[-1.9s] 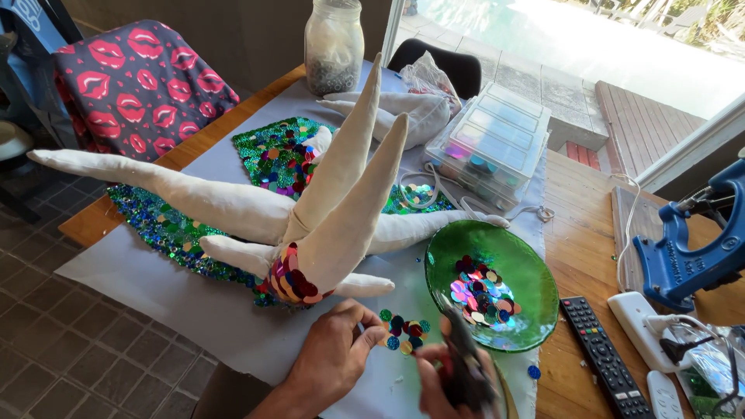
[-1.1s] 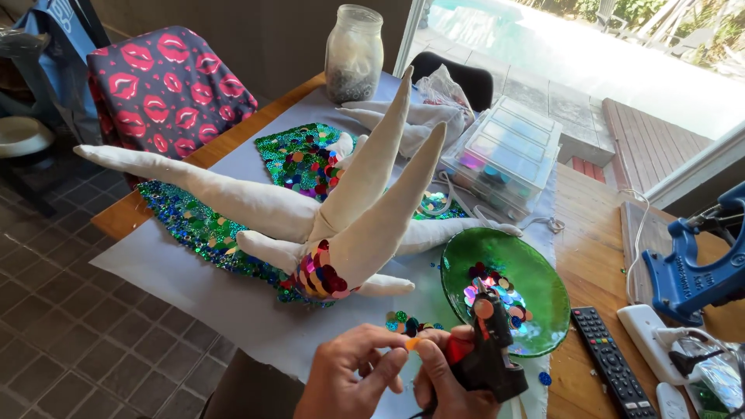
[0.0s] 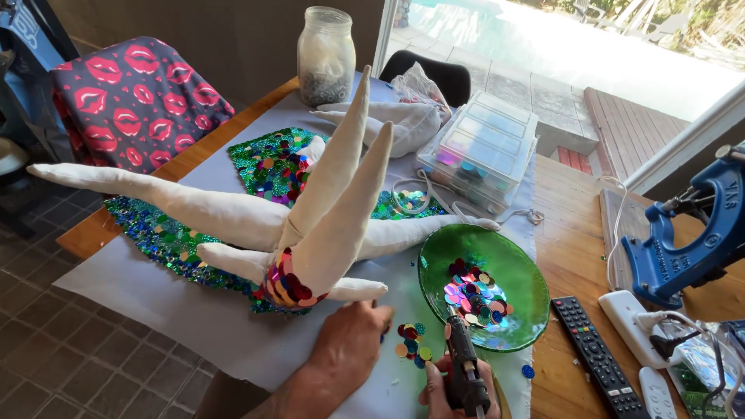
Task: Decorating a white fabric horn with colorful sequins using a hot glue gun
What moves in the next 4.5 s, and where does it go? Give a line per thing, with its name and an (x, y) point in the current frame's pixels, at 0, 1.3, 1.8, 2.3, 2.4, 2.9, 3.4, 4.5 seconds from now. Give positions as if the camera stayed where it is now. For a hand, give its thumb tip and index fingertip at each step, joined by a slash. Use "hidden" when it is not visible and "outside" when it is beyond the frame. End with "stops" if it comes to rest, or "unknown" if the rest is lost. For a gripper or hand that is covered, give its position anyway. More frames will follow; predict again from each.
black hot glue gun: (464, 367) (463, 374) (462, 374) (444, 373) (417, 372) (368, 342) (372, 340) (421, 315)
dark round sequin: hidden hidden hidden (369, 406) (367, 411) (341, 391) (312, 369) (331, 314)
left hand: (370, 334)/(382, 330) (364, 374)/(379, 328) (378, 378)/(389, 330) (368, 418)/(370, 411) (362, 418)/(365, 413) (350, 411)/(343, 418) (300, 374)/(309, 371) (262, 338)/(248, 322)
right hand: (431, 363)/(444, 357) (434, 370)/(444, 366) (434, 369)/(444, 365) (441, 384)/(439, 354) (417, 386)/(397, 362) (359, 357)/(344, 356) (362, 352)/(349, 335) (345, 316)/(362, 315)

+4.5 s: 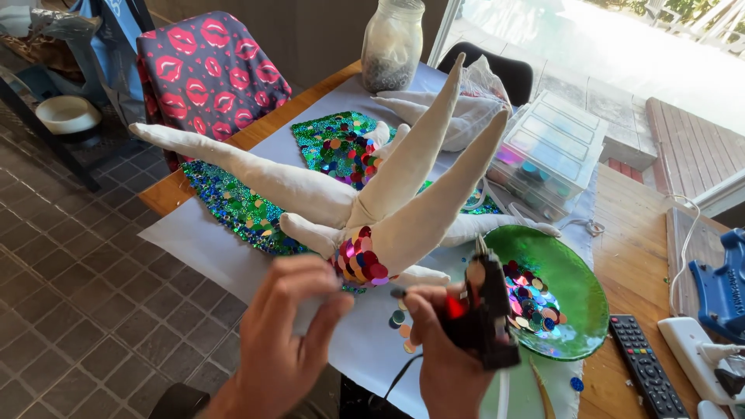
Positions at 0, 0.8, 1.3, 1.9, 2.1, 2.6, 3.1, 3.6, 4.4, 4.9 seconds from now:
black hot glue gun: (489, 305) (469, 302) (460, 309) (458, 300) (452, 300) (481, 332) (430, 294) (416, 269) (411, 271) (525, 339)
white fabric horned headpiece: (403, 229) (406, 228) (402, 230) (405, 232) (405, 232) (422, 221) (358, 198) (346, 187) (351, 190) (377, 212)
dark round sequin: (397, 292) (391, 277) (389, 275) (390, 275) (387, 273) hidden hidden hidden hidden hidden
left hand: (348, 302)/(336, 285) (376, 280)/(366, 234) (375, 279)/(362, 228) (383, 275)/(370, 215) (383, 273)/(372, 216) (459, 249)/(423, 135) (378, 155)/(360, 112) (359, 135)/(348, 112) (361, 140)/(352, 116) (418, 193)/(389, 110)
right hand: (411, 295)/(427, 297) (404, 280)/(426, 279) (398, 280)/(417, 283) (395, 279)/(418, 282) (395, 280)/(419, 280) (467, 340)/(460, 309) (424, 305)/(402, 311) (409, 274)/(389, 279) (399, 277)/(389, 286) (491, 327)/(502, 313)

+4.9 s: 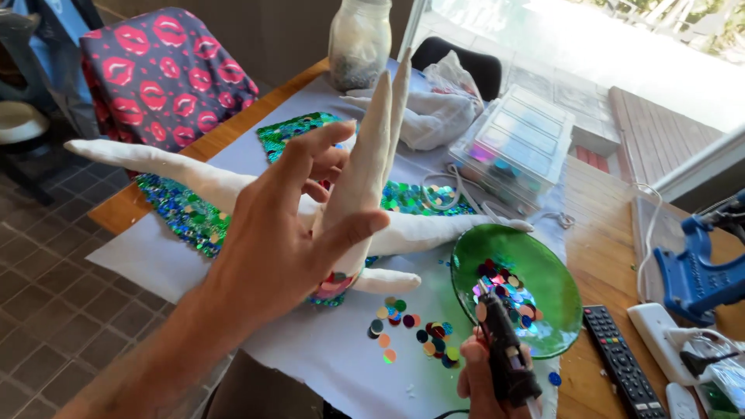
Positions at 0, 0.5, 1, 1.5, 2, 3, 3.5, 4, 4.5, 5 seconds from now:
black hot glue gun: (505, 349) (513, 363) (474, 370) (457, 374) (478, 318) (425, 240) (415, 247) (419, 278) (392, 289) (392, 286)
white fabric horned headpiece: (347, 230) (352, 239) (352, 239) (352, 239) (352, 239) (333, 212) (332, 215) (325, 210) (319, 214) (319, 213)
iridescent orange-green sequin: hidden (411, 353) (386, 401) (393, 400) (391, 330) (341, 256) stops
left hand: (384, 220)/(349, 129) (410, 388)/(410, 347) (389, 411)/(376, 404) (388, 393)/(368, 377) (347, 300)/(382, 289) (333, 239)/(353, 195) (334, 237)/(350, 194) (334, 225)/(341, 199) (326, 223)/(332, 199) (326, 223)/(332, 201)
right hand: (471, 340)/(481, 323) (484, 356)/(488, 343) (434, 369)/(461, 352) (400, 401)/(433, 352) (405, 321)/(441, 306) (356, 252)/(389, 239) (354, 254)/(376, 242) (417, 292)/(384, 289) (398, 292)/(367, 307) (395, 291)/(371, 316)

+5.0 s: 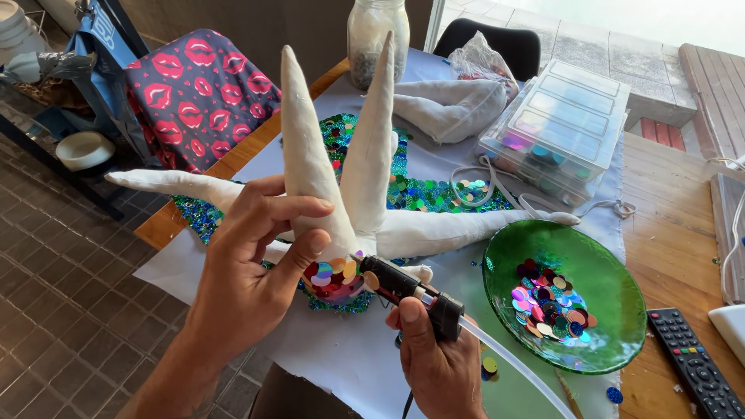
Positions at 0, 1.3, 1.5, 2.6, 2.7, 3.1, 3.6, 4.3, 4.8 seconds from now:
black hot glue gun: (410, 293) (559, 375) (552, 379) (531, 306) (509, 286) (450, 246) (427, 241) (438, 254) (415, 300)
white fabric horned headpiece: (322, 222) (362, 247) (362, 247) (362, 247) (362, 247) (328, 236) (321, 229) (317, 231) (312, 234)
purple round sequin: hidden hidden hidden hidden (428, 320) (367, 278) (346, 270) stops
left hand: (322, 236)/(327, 211) (440, 365)/(448, 345) (437, 334)/(435, 327) (379, 309)/(412, 283) (383, 300)/(412, 254) (335, 252)/(341, 204) (327, 242)/(332, 193) (324, 246)/(327, 197) (313, 262)/(313, 214)
right hand: (412, 299)/(390, 324) (518, 369)/(511, 376) (509, 366)/(526, 353) (449, 312)/(481, 295) (437, 303)/(463, 283) (381, 264)/(408, 243) (361, 254)/(390, 233) (385, 260)/(408, 241) (412, 305)/(392, 331)

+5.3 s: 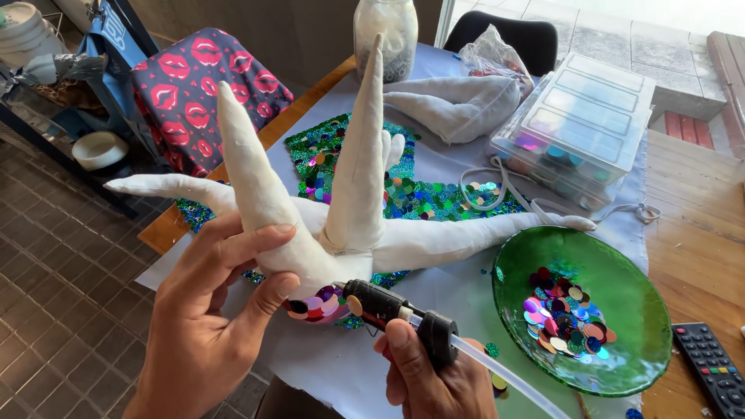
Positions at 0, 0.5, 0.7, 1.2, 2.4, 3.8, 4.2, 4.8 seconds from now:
black hot glue gun: (402, 317) (401, 312) (400, 312) (595, 384) (568, 374) (422, 246) (382, 237) (380, 234)
white fabric horned headpiece: (291, 247) (291, 245) (291, 245) (308, 254) (326, 254) (303, 239) (300, 235) (299, 233)
red round sequin: hidden hidden hidden hidden (488, 346) (382, 311) (348, 301) (352, 302)
left hand: (293, 281)/(289, 233) (294, 281)/(291, 233) (292, 281)/(289, 233) (309, 297)/(308, 243) (483, 346)/(484, 340) (323, 291)/(331, 258) (312, 283)/(322, 250) (314, 281)/(324, 244)
right hand: (397, 320)/(373, 357) (401, 314)/(379, 368) (399, 317)/(383, 368) (533, 389)/(526, 370) (514, 368)/(536, 353) (386, 280)/(405, 246) (354, 275)/(367, 251) (357, 269)/(361, 263)

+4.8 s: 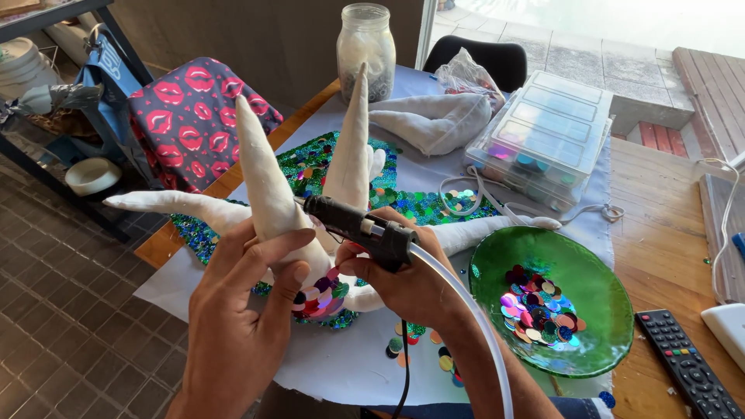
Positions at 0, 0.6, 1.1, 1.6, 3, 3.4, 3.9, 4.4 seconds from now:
black hot glue gun: (361, 228) (375, 230) (355, 239) (367, 241) (399, 368) (379, 346) (500, 335) (529, 340)
white fabric horned headpiece: (291, 236) (293, 237) (290, 238) (290, 238) (304, 248) (301, 248) (308, 258) (300, 266)
left hand: (303, 264)/(311, 234) (304, 267)/(311, 234) (303, 263)/(311, 231) (303, 268)/(302, 249) (312, 296)/(322, 259) (297, 303)/(326, 262) (289, 324)/(328, 274) (237, 313)/(230, 278)
right hand: (342, 260)/(345, 254) (339, 269)/(354, 233) (335, 271)/(344, 249) (337, 270)/(349, 254) (380, 377)/(394, 357) (362, 366)/(372, 351) (471, 337)/(453, 338) (474, 351)/(475, 335)

